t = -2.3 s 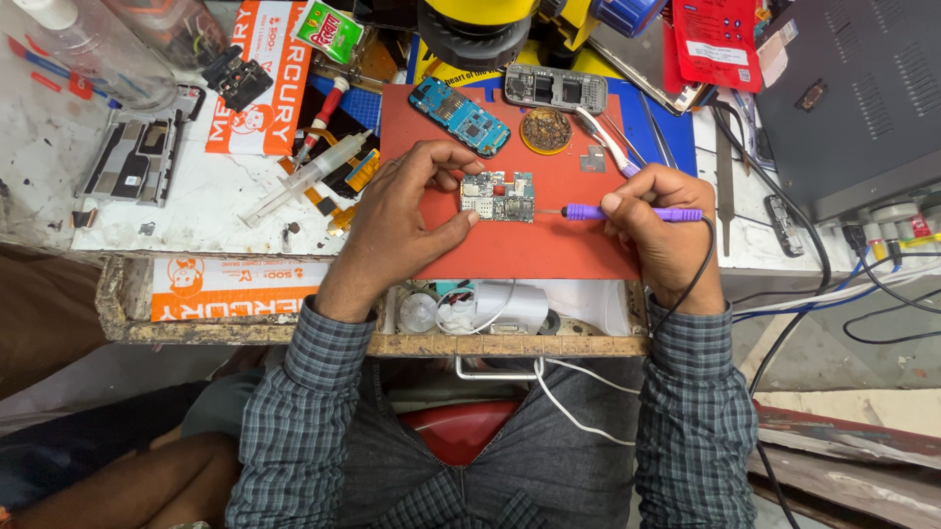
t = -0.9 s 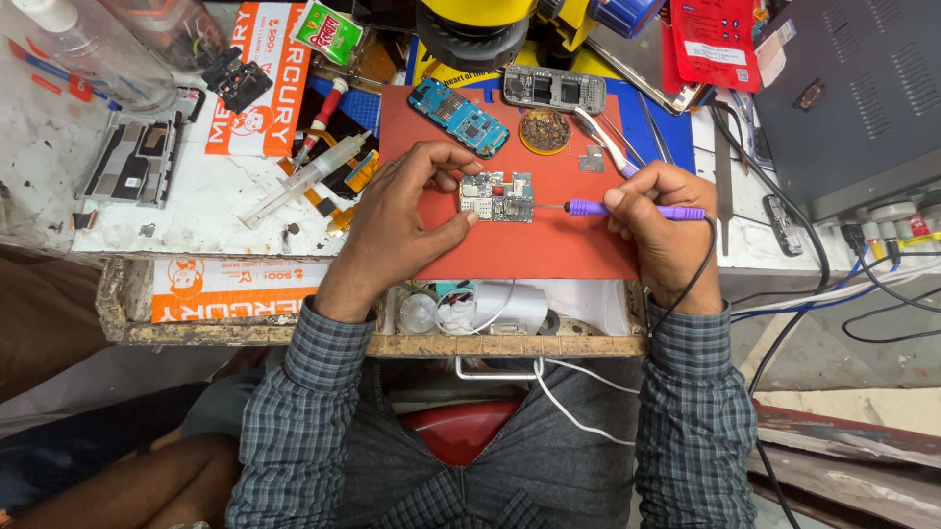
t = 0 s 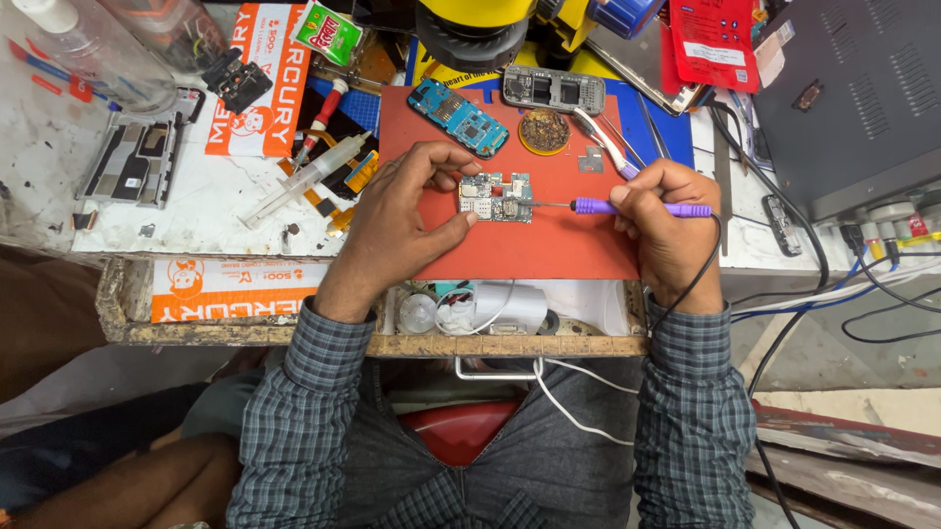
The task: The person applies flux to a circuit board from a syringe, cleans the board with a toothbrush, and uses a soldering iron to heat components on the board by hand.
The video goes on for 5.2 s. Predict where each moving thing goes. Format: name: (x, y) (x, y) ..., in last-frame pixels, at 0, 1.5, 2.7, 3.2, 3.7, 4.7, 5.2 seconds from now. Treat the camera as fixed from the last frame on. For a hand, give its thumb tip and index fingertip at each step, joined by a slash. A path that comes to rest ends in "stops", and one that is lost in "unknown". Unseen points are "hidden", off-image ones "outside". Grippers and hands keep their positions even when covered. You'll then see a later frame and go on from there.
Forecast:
right hand: (620, 192)/(627, 200) (616, 191)/(620, 199) (608, 195)/(615, 202) (610, 192)/(616, 201) (607, 193)/(613, 200) (602, 201)/(610, 210) (602, 201)/(609, 209)

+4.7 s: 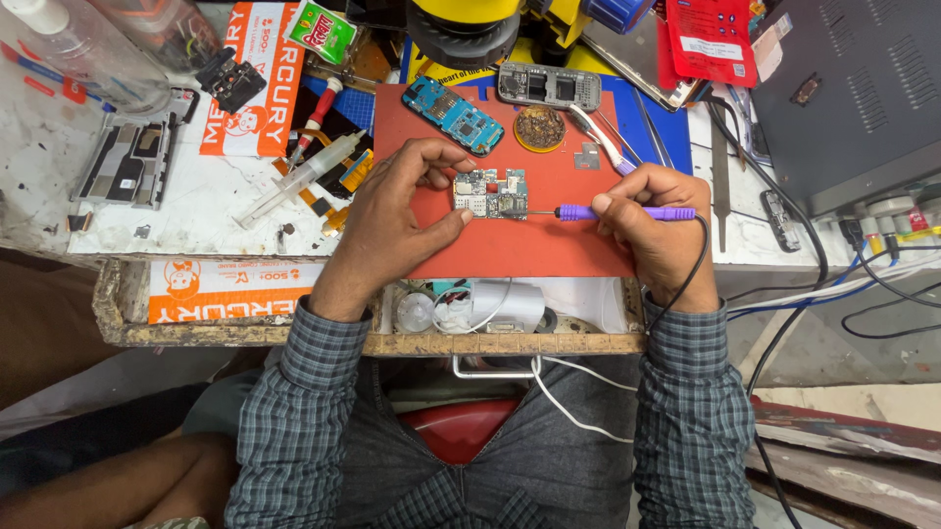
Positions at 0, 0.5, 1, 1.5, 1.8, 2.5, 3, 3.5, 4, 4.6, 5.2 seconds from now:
purple soldering iron: (606, 213) (605, 211) (613, 213) (616, 209) (617, 210) (619, 207) (617, 205) (614, 211) (630, 195) (624, 231) (501, 277)
left hand: (471, 213)/(461, 160) (469, 214)/(460, 159) (470, 215)/(460, 162) (470, 213)/(462, 161) (470, 213)/(461, 162) (471, 213)/(463, 162) (471, 214)/(463, 161) (471, 212)/(463, 162) (472, 213)/(462, 159) (502, 232)/(472, 200) (513, 304)/(505, 295)
right hand: (600, 200)/(608, 209) (600, 200)/(607, 208) (607, 198)/(615, 208) (615, 192)/(622, 202) (616, 192)/(622, 202) (617, 190)/(625, 196) (615, 190)/(621, 197) (609, 194)/(618, 202) (652, 176)/(649, 190) (601, 280)/(612, 232) (564, 319)/(572, 268)

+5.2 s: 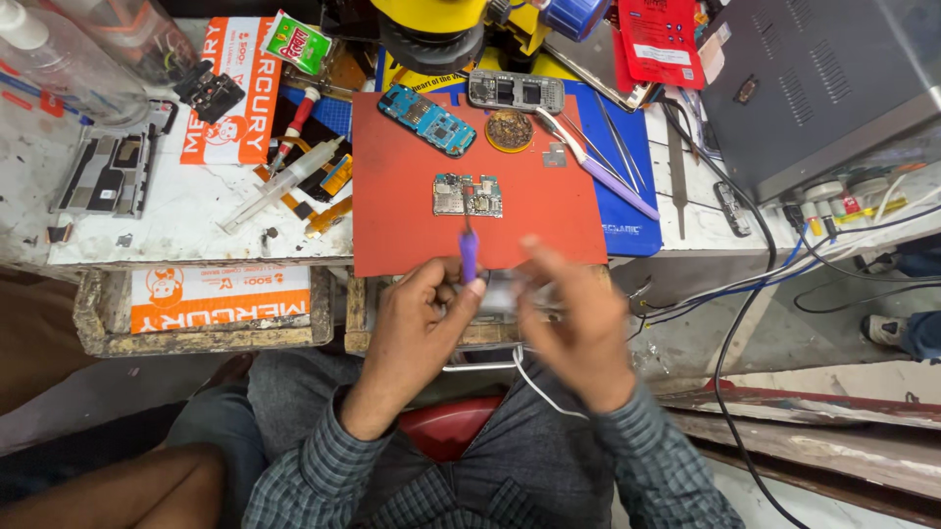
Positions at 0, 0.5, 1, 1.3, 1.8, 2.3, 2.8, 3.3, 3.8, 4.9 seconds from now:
purple soldering iron: (469, 262) (453, 228) (455, 220) stops
white and lilac toothbrush: (591, 166) (590, 161) (543, 222) (551, 248) (535, 246) (544, 242) (533, 261) (532, 265) (536, 261) (531, 246)
left hand: (482, 285)/(474, 279) (458, 252)/(438, 247) (454, 249)/(443, 222) (453, 244)/(442, 226) (451, 243)/(443, 222) (451, 243)/(439, 228) (450, 241)/(439, 222) (450, 244)/(443, 219) (452, 243)/(443, 226) (450, 246)/(441, 228)
right hand: (528, 295)/(531, 245) (595, 173)/(611, 173) (572, 249)/(538, 204) (580, 266)/(543, 235) (565, 270)/(531, 232) (567, 270)/(535, 230) (558, 283)/(527, 240) (555, 295)/(529, 249) (554, 287)/(533, 241) (550, 289)/(526, 241)

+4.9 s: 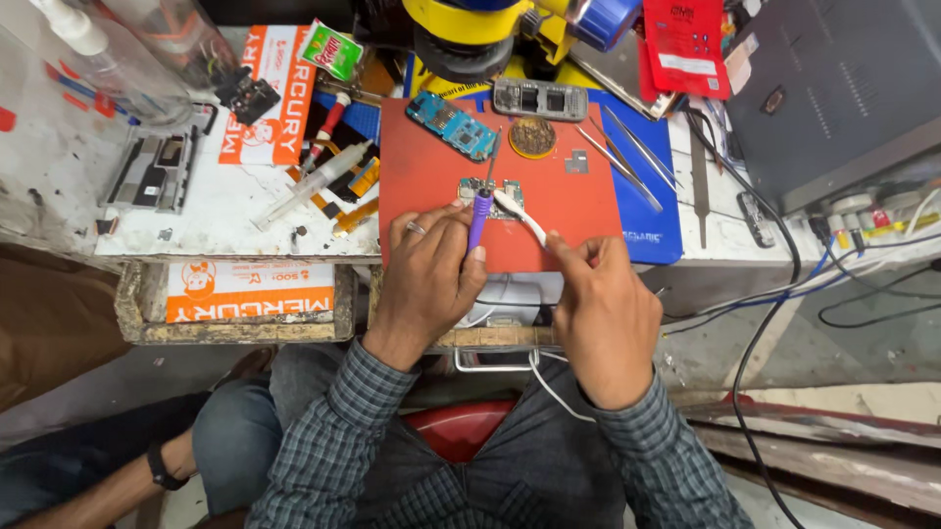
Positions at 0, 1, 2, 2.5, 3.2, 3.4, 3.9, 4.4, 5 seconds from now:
purple soldering iron: (479, 222) (475, 227) (472, 231) (506, 251) (613, 192) (608, 205) (608, 214) stops
white and lilac toothbrush: (557, 253) (559, 270) (687, 192) (653, 179) stops
left hand: (478, 251)/(469, 233) (477, 248)/(470, 232) (479, 255)/(466, 241) (510, 296)/(487, 288) (466, 223)/(457, 178) (474, 216)/(460, 180) stops
right hand: (574, 295)/(552, 248) (579, 295)/(556, 253) (708, 198)/(722, 172) (507, 291)/(486, 250) (635, 175)/(612, 182) (622, 193)/(610, 196) (613, 201)/(604, 215) (605, 198)/(602, 215) (607, 195)/(603, 213)

